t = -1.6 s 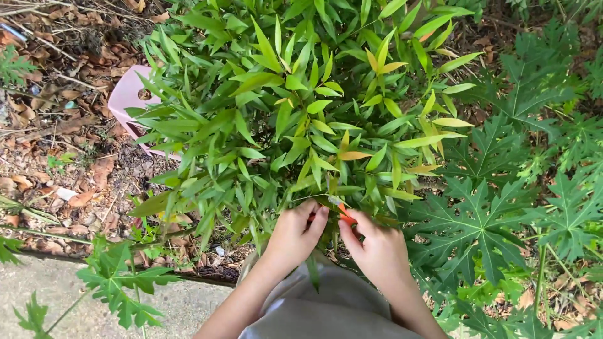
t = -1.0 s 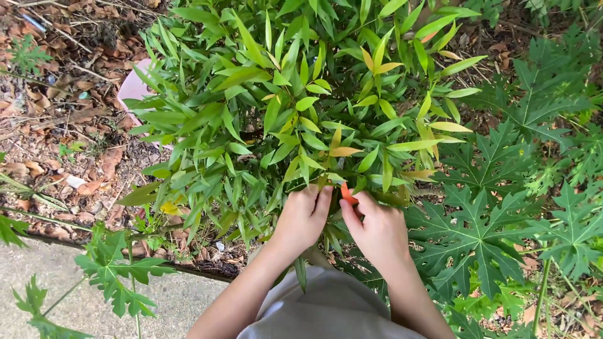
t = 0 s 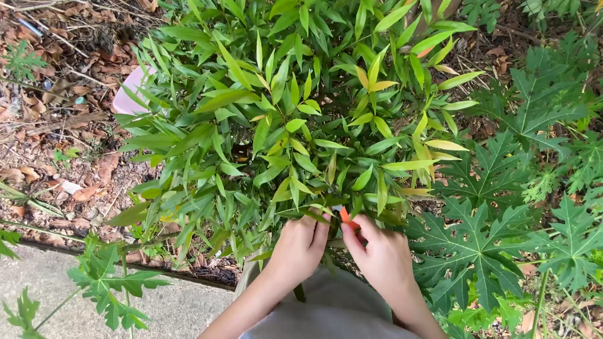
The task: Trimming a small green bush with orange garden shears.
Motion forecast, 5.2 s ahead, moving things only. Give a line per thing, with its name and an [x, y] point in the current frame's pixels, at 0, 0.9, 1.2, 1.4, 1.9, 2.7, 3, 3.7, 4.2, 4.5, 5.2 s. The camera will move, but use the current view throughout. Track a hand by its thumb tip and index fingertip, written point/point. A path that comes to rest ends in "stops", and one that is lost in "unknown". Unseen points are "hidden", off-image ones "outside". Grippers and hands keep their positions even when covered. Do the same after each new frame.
orange-handled garden shears: [338, 209] [333, 190] [329, 195] [324, 200] [333, 217] [329, 219] [330, 215] [327, 226] [321, 232] [316, 219] [306, 212]
left hand: [326, 219]/[321, 228] [324, 201]/[322, 203] [320, 207]/[319, 208] [319, 210]/[318, 208] [323, 228]/[316, 234] [317, 228]/[311, 233] [319, 225]/[321, 226] [320, 234]/[314, 239] [311, 246]/[305, 250] [306, 228]/[297, 246] [302, 229]/[299, 228]
right hand: [346, 228]/[353, 223] [336, 206]/[341, 200] [331, 213]/[336, 206] [328, 217]/[330, 208] [343, 235]/[349, 225] [334, 241]/[339, 233] [334, 234]/[338, 226] [323, 248]/[329, 239] [323, 258]/[330, 251] [319, 239]/[327, 234] [308, 242]/[313, 231]

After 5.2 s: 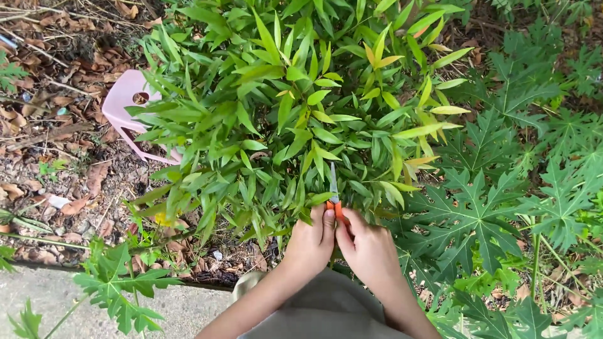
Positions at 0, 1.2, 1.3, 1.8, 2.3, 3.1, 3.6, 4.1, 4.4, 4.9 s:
orange-handled garden shears: [334, 196] [321, 183] [320, 186] [312, 187] [314, 191] [298, 187] [295, 198] [283, 186] [280, 183] [281, 191]
left hand: [331, 213]/[327, 213] [322, 198]/[319, 204] [319, 202]/[316, 205] [308, 204]/[304, 207] [316, 206]/[312, 212] [296, 200]/[292, 205] [293, 214]/[291, 220] [281, 201]/[279, 210] [280, 198]/[280, 204] [280, 206]/[280, 214]
right hand: [339, 225]/[342, 214] [331, 207]/[332, 197] [329, 210]/[332, 200] [326, 204]/[329, 199] [324, 214]/[323, 204] [307, 205]/[311, 198] [301, 222]/[305, 213] [293, 204]/[299, 196] [287, 199]/[293, 194] [293, 208]/[296, 200]

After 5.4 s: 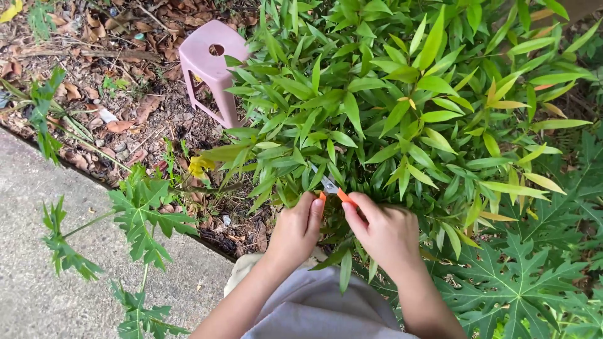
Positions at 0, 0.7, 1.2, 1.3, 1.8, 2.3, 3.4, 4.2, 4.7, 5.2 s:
orange-handled garden shears: [331, 187] [324, 176] [325, 181] [324, 182] [317, 174] [319, 176] [315, 172] [311, 175] [300, 201] [283, 202]
left hand: [320, 202]/[315, 209] [322, 192]/[321, 198] [324, 197]/[322, 203] [323, 198]/[322, 203] [308, 187]/[307, 193] [317, 191]/[316, 198] [309, 187]/[308, 194] [311, 188]/[313, 197] [295, 217]/[292, 221] [274, 213]/[275, 217]
right hand: [346, 204]/[352, 198] [333, 197]/[337, 192] [335, 205]/[340, 196] [335, 204]/[338, 197] [334, 187]/[336, 180] [328, 196]/[334, 186] [331, 185]/[333, 181] [320, 196]/[323, 188] [309, 219]/[313, 211] [287, 222]/[293, 215]

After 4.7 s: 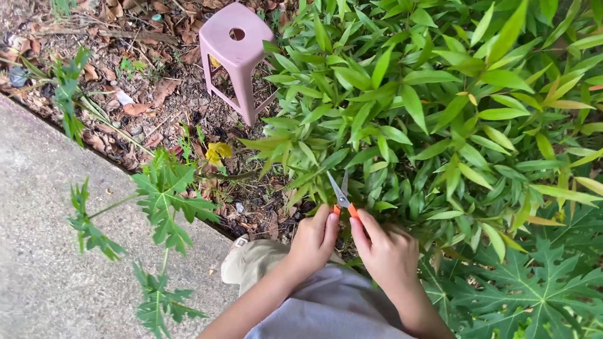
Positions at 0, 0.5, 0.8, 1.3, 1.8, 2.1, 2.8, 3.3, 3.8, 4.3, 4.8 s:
orange-handled garden shears: [343, 201] [325, 201] [320, 181] [311, 179] [306, 175] [307, 166] [305, 150] [310, 165] [306, 186] [295, 188] [311, 203]
left hand: [335, 216]/[332, 220] [314, 212]/[314, 215] [308, 194]/[312, 196] [302, 192]/[306, 188] [295, 185]/[292, 187] [294, 179]/[295, 180] [296, 163]/[298, 169] [303, 189]/[308, 181] [294, 201]/[298, 199] [283, 198]/[279, 204] [292, 208]/[288, 205]
right hand: [354, 220]/[359, 211] [331, 222]/[336, 215] [327, 202]/[332, 198] [308, 197]/[311, 189] [302, 194]/[310, 192] [303, 184]/[309, 183] [303, 166]/[310, 164] [308, 188]/[316, 176] [305, 208]/[313, 201] [293, 212]/[299, 205] [303, 225]/[311, 224]

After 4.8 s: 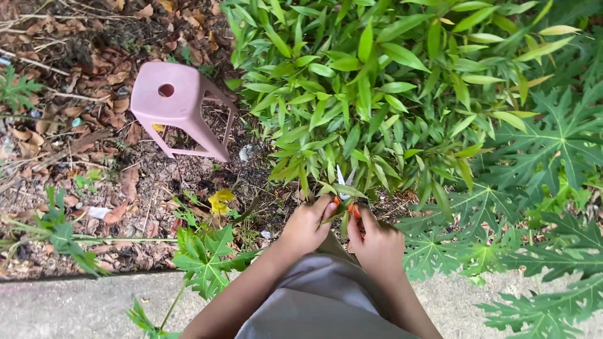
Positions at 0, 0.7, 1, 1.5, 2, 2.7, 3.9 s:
orange-handled garden shears: [345, 195] [356, 193] [360, 188] [359, 181] [354, 164] [356, 140] [351, 139]
left hand: [332, 209]/[327, 210] [345, 206]/[341, 202] [352, 201]/[347, 198] [356, 201]/[349, 197] [344, 176]/[340, 184] [355, 155]/[353, 165] [342, 153]/[346, 165]
right hand: [351, 216]/[357, 211] [361, 216]/[366, 210] [367, 210]/[375, 210] [364, 208]/[366, 194] [373, 179]/[377, 172] [369, 165]/[369, 152] [370, 154]/[372, 148]

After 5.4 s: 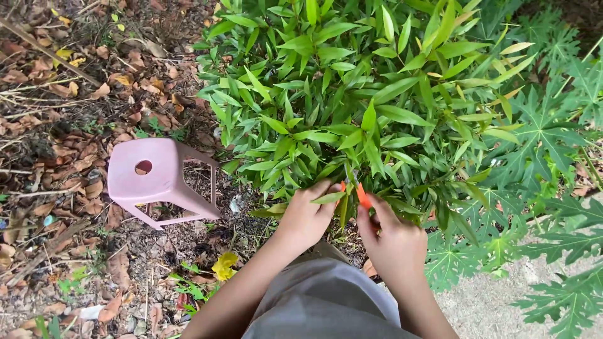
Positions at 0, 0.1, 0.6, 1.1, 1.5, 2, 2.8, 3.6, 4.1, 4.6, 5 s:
orange-handled garden shears: [353, 182] [354, 180] [359, 164] [359, 170] [361, 183] [362, 171] [340, 186] [328, 182] [322, 181] [308, 167] [310, 167]
left hand: [336, 197]/[336, 193] [338, 191]/[336, 189] [348, 167]/[342, 173] [351, 184]/[354, 176] [350, 193]/[341, 197] [352, 171]/[346, 182] [328, 200]/[324, 202] [325, 198]/[321, 193] [316, 197]/[315, 198] [296, 177]/[296, 182] [299, 176]/[301, 177]
right hand: [362, 209]/[368, 195] [363, 206]/[370, 191] [369, 186]/[373, 175] [362, 191]/[366, 183] [377, 207]/[377, 193] [370, 188]/[374, 182] [357, 203]/[358, 197] [340, 208]/[336, 192] [330, 215]/[326, 195] [324, 185]/[326, 175] [321, 181]/[328, 176]

